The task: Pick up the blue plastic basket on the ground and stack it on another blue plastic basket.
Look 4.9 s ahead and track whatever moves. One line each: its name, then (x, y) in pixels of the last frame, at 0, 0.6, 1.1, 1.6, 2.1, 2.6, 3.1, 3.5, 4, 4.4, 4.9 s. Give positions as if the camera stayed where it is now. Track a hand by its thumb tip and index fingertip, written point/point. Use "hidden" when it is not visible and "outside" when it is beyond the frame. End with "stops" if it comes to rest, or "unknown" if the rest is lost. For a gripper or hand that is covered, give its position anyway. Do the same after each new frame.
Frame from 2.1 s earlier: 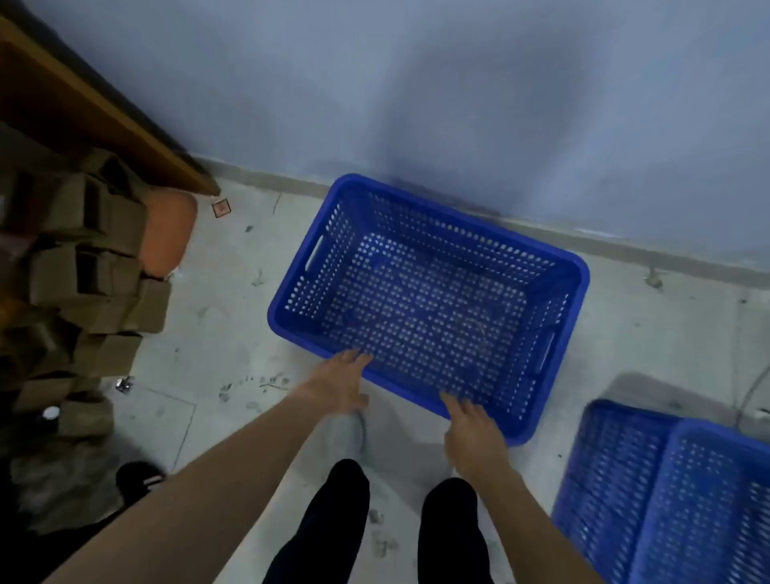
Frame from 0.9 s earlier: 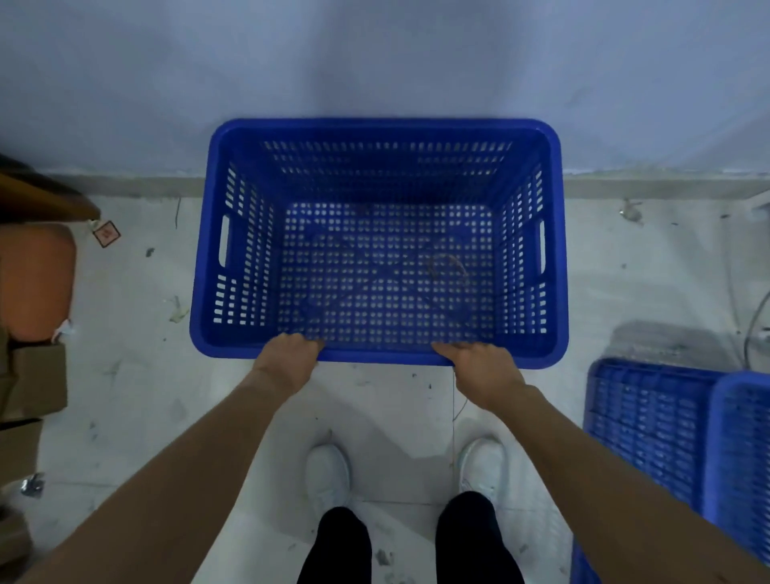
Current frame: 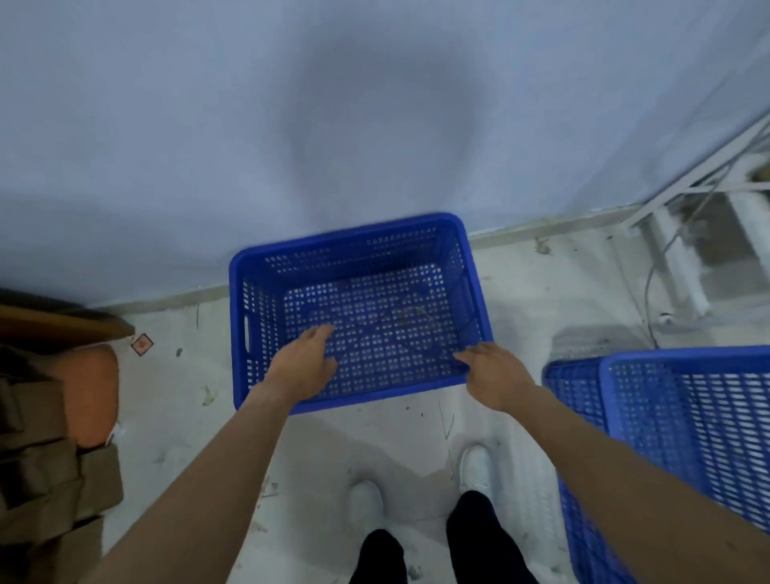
lighter blue plastic basket: (686, 440) (686, 440) (686, 440) (686, 440) (642, 464) (612, 453) (626, 463) (668, 482) (747, 471) (705, 423) (467, 349)
left hand: (334, 358)/(329, 326) (622, 429)/(625, 414) outside outside (695, 562)/(655, 523) (630, 502)/(616, 485) (643, 488)/(621, 474) (720, 528)/(685, 513) outside outside outside
right hand: (471, 373)/(458, 357) outside outside outside outside outside outside outside outside unknown

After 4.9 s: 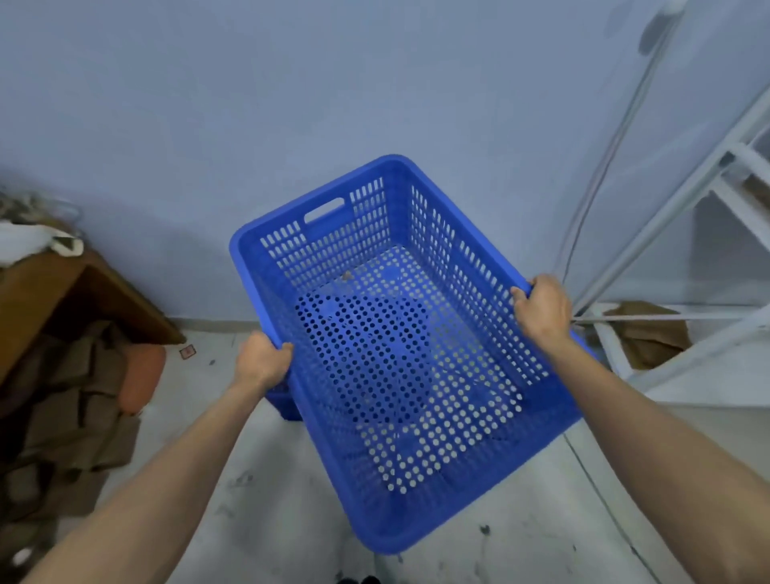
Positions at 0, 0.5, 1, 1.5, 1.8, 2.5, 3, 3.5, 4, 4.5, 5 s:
lighter blue plastic basket: (403, 355) (368, 332) (360, 328) (354, 333) (346, 332) (339, 323) (341, 321) (337, 322) (339, 324) (345, 326) (350, 323)
left hand: (287, 345)/(281, 356) (269, 353)/(271, 362) (298, 361)/(288, 377) (300, 361)/(296, 373) (303, 364)/(299, 374) (313, 350)/(317, 354) (298, 363)/(298, 348) (284, 362)/(292, 360) (277, 364)/(290, 356) (285, 368)/(299, 360) (279, 363)/(287, 355)
right hand: (517, 291)/(530, 295) (426, 242)/(436, 244) (390, 233)/(396, 233) (387, 250)/(391, 249) (381, 251)/(385, 250) (352, 305)/(356, 298) (372, 362)/(365, 359) (380, 362)/(367, 356) (376, 368)/(371, 365) (390, 378)/(382, 368) (382, 367)/(379, 367)

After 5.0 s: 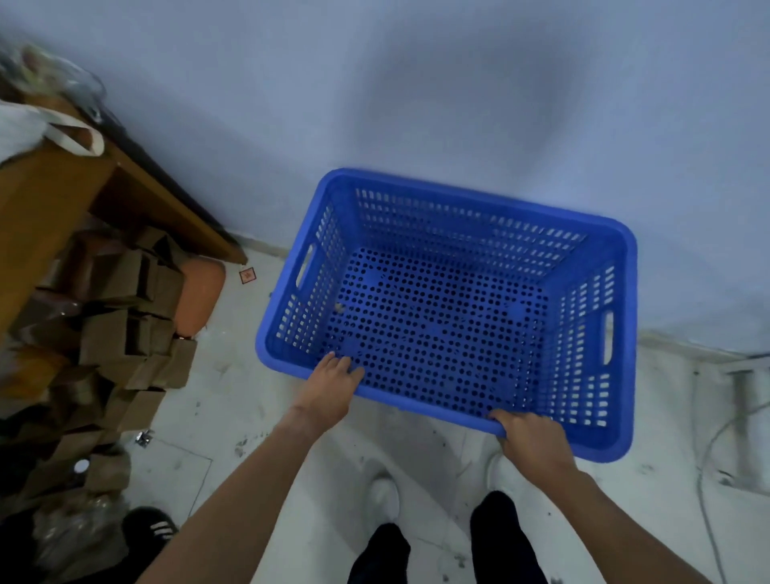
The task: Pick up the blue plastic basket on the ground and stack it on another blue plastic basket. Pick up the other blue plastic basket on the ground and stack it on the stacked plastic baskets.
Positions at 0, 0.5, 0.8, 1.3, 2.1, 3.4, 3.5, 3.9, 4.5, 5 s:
lighter blue plastic basket: (451, 315) (442, 322) (451, 338) (458, 350) (460, 343) (425, 248) stops
left hand: (343, 383)/(357, 366) (306, 376)/(307, 357) (330, 391)/(336, 373) (341, 402)/(353, 386) (345, 390)/(346, 385) outside outside unknown
right hand: (500, 432)/(495, 426) (513, 438)/(520, 421) (552, 441)/(556, 432) (573, 443)/(586, 437) (560, 441)/(573, 436) outside unknown

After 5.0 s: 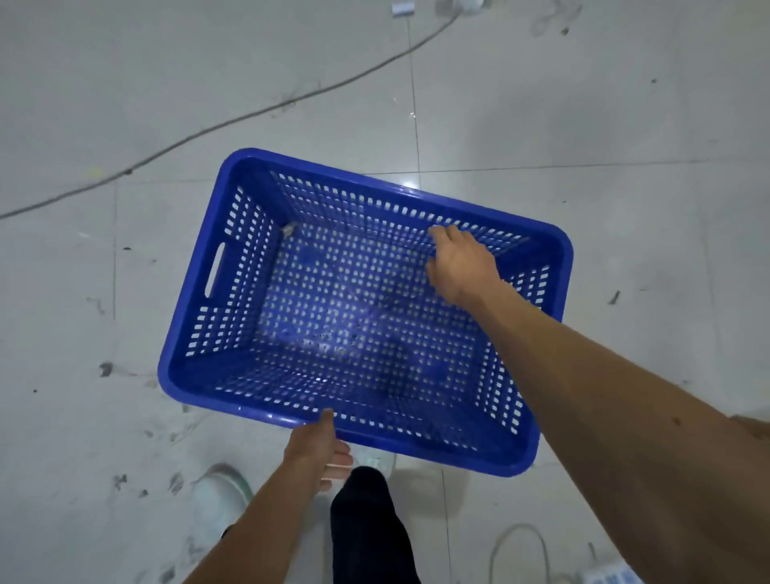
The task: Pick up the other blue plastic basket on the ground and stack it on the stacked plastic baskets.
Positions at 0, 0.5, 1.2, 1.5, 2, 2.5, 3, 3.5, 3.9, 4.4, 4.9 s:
blue plastic basket: (365, 313) (369, 317) (380, 320) (358, 303) outside hidden hidden hidden hidden hidden hidden
left hand: (329, 411)/(350, 452) (339, 414)/(340, 425) (308, 438)/(309, 444) (208, 506)/(220, 501) outside unknown
right hand: (434, 258)/(436, 229) (423, 231)/(424, 191) (438, 179)/(434, 159) (441, 77)/(433, 41) unknown

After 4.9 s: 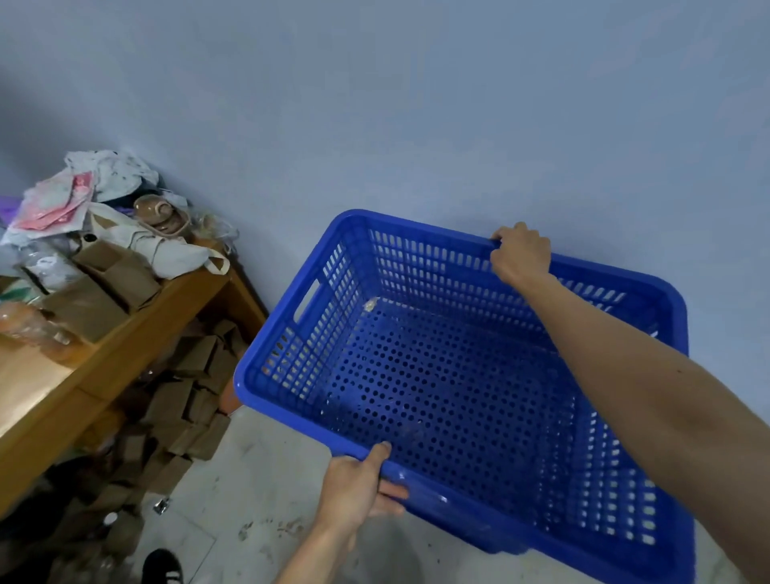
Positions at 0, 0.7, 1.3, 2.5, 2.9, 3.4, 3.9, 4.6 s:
blue plastic basket: (463, 391) (449, 371) (446, 358) (455, 358) stops
left hand: (388, 444)/(398, 480) (402, 399)/(400, 465) (363, 419)/(368, 397) (340, 403)/(347, 400) (336, 421)/(350, 399) (346, 425)/(354, 389) (363, 465)/(373, 391) (369, 497)/(387, 421)
right hand: (505, 252)/(499, 240) (485, 296)/(493, 268) (441, 440)/(464, 434) (503, 479)/(527, 483) (502, 475)/(526, 478) (500, 477)/(524, 469) (473, 485)/(532, 467) (490, 503)/(530, 469)

